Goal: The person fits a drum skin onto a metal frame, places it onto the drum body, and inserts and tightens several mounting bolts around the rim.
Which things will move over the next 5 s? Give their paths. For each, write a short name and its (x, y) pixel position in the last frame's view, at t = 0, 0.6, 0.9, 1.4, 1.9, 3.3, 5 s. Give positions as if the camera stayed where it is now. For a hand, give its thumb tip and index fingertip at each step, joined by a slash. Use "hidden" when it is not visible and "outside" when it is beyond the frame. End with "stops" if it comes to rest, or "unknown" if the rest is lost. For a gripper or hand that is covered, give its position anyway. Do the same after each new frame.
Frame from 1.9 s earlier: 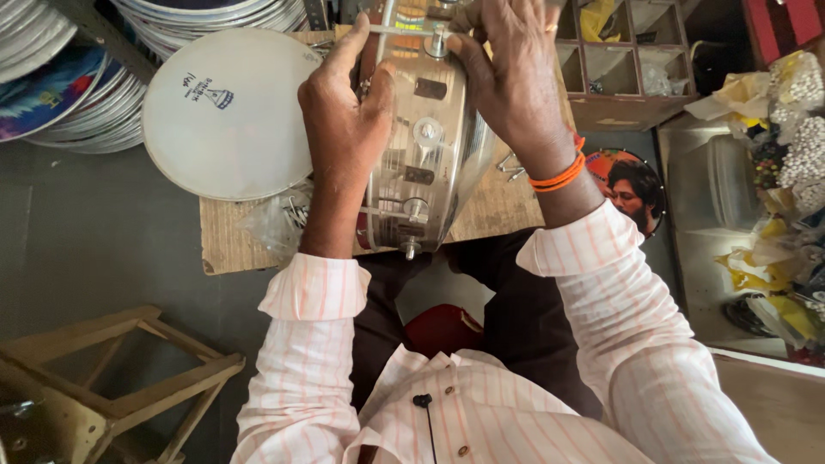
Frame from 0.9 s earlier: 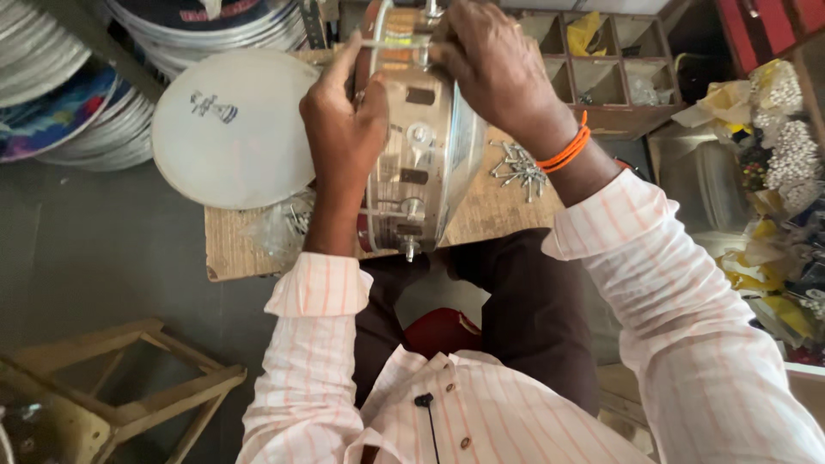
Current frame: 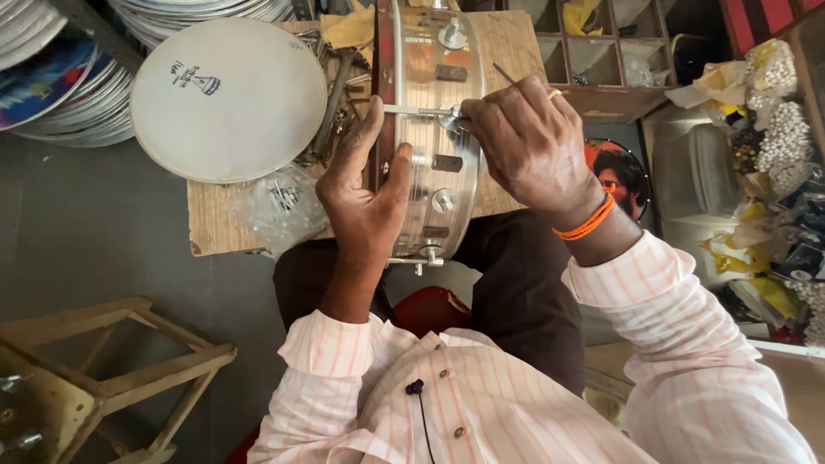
metal snare drum with red rim: (428, 139) (434, 140) (440, 143) (431, 158) (430, 158) (417, 182) (405, 166)
metal hook bolt with nut: (420, 111) (425, 119) (430, 134) (423, 145) (425, 147) hidden hidden
left hand: (403, 150)/(379, 104) (414, 159)/(376, 112) (413, 165)/(395, 144) (387, 128)/(380, 162) (386, 136)/(375, 171) (383, 125)/(365, 117) (354, 102)/(336, 129)
right hand: (461, 120)/(469, 109) (471, 127)/(472, 117) (468, 154)/(473, 135) (458, 159)/(462, 144) (461, 155)/(471, 144) unknown

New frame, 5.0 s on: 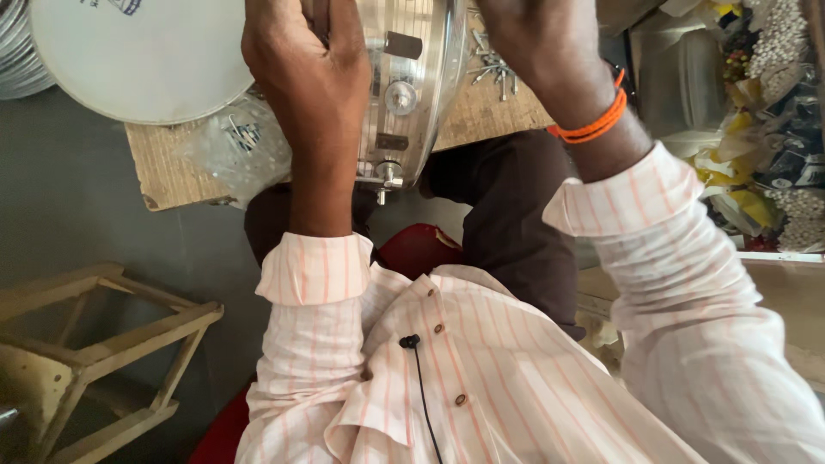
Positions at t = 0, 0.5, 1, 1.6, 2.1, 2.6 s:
metal snare drum with red rim: (402, 71) (388, 74) (373, 69) (359, 66) (352, 64) (341, 61)
left hand: outside/(311, 23) outside/(297, 15) outside outside outside outside

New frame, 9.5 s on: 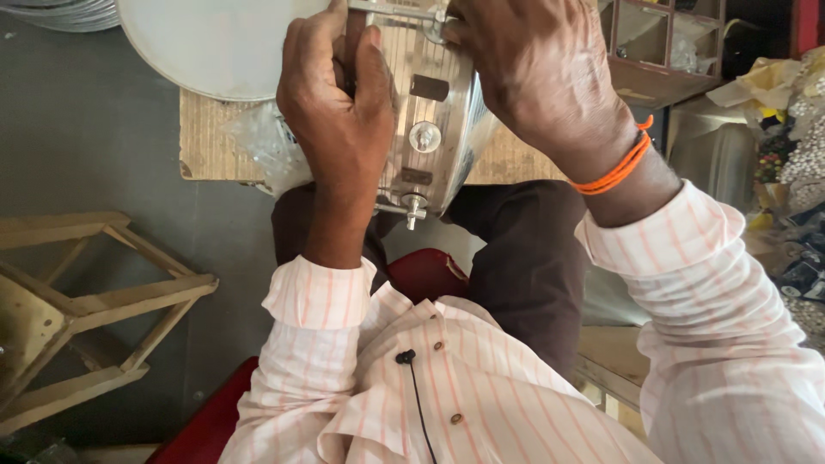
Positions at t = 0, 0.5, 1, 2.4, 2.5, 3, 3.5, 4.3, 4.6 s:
metal snare drum with red rim: (425, 101) (429, 105) (461, 118) (459, 93) (461, 96) (473, 63) (455, 59) (445, 74) (439, 77)
metal hook bolt with nut: (400, 10) (410, 38) (449, 80) (431, 124) (429, 128) (417, 134) (427, 200) stops
metal hook bolt with nut: hidden hidden hidden hidden hidden hidden hidden (634, 96) (635, 67)
left hand: (369, 35)/(348, 10) (392, 52)/(366, 35) (425, 97)/(402, 102) (378, 19)/(396, 25) (416, 6)/(420, 14) (434, 15)/(416, 30) (412, 105)/(375, 130) (396, 102)/(410, 106) (400, 103)/(407, 114)
right hand: (469, 37)/(468, 16) (465, 59)/(481, 43) (494, 111)/(520, 97) (477, 149)/(489, 124) (477, 153)/(491, 125) (593, 122)/(600, 120) (553, 94)/(562, 95) (633, 96)/(641, 86) (654, 65)/(633, 84)

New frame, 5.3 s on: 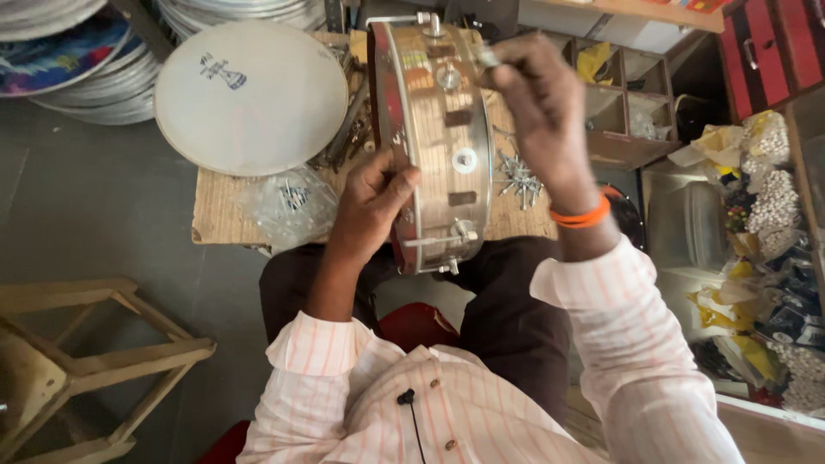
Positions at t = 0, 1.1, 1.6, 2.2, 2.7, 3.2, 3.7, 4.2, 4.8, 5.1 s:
metal snare drum with red rim: (432, 147) (460, 192) (477, 212) (458, 249) (450, 162) (448, 152) (431, 142) stops
metal hook bolt with nut: (436, 241) (465, 311) (461, 334) (418, 336) (421, 279) (450, 240) (436, 231) (429, 238) stops
metal hook bolt with nut: (483, 57) (527, 186) hidden hidden (479, 8) (448, 66) (446, 81) (436, 63) (441, 63) (432, 54)
left hand: (415, 171)/(416, 180) (452, 153)/(448, 168) (503, 186)/(486, 201) (454, 179)/(447, 194) (421, 83)/(410, 108) (406, 43)/(410, 56) (423, 70)/(418, 66) (408, 66)/(408, 61) (416, 73)/(412, 70) (410, 65)/(409, 69)
right hand: (499, 71)/(490, 63) (529, 182)/(525, 171) (412, 102)/(416, 15) (346, 100)/(345, 76) (521, 30)/(518, 32) (455, 85)/(451, 82) (443, 70)/(453, 55) (450, 64)/(457, 53) (475, 49)/(467, 60) (462, 40)/(456, 55)

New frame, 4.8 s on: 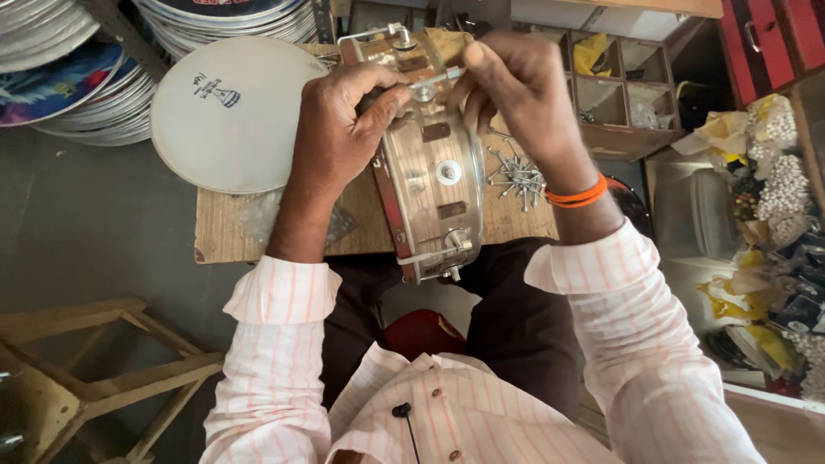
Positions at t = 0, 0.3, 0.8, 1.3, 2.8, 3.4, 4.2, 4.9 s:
metal hook bolt with nut: (428, 255) (431, 256) (431, 254) (429, 253) (421, 250) (415, 245) (418, 245) (413, 249)
metal hook bolt with nut: (432, 80) (422, 72) (423, 71) (422, 80) hidden (435, 168) (422, 165) (413, 172)
left hand: (407, 91)/(404, 88) (401, 83)/(400, 87) (402, 83)/(402, 84) (398, 88)/(390, 96) (415, 164)/(411, 149) (418, 171)/(410, 156) (390, 169)/(388, 160) (379, 176)/(376, 166)
right hand: (465, 64)/(458, 75) (451, 56)/(446, 71) (460, 52)/(451, 54) (449, 70)/(451, 71) (441, 215)/(461, 213) (455, 176)/(459, 150) (455, 178)/(457, 155) (448, 177)/(450, 159)

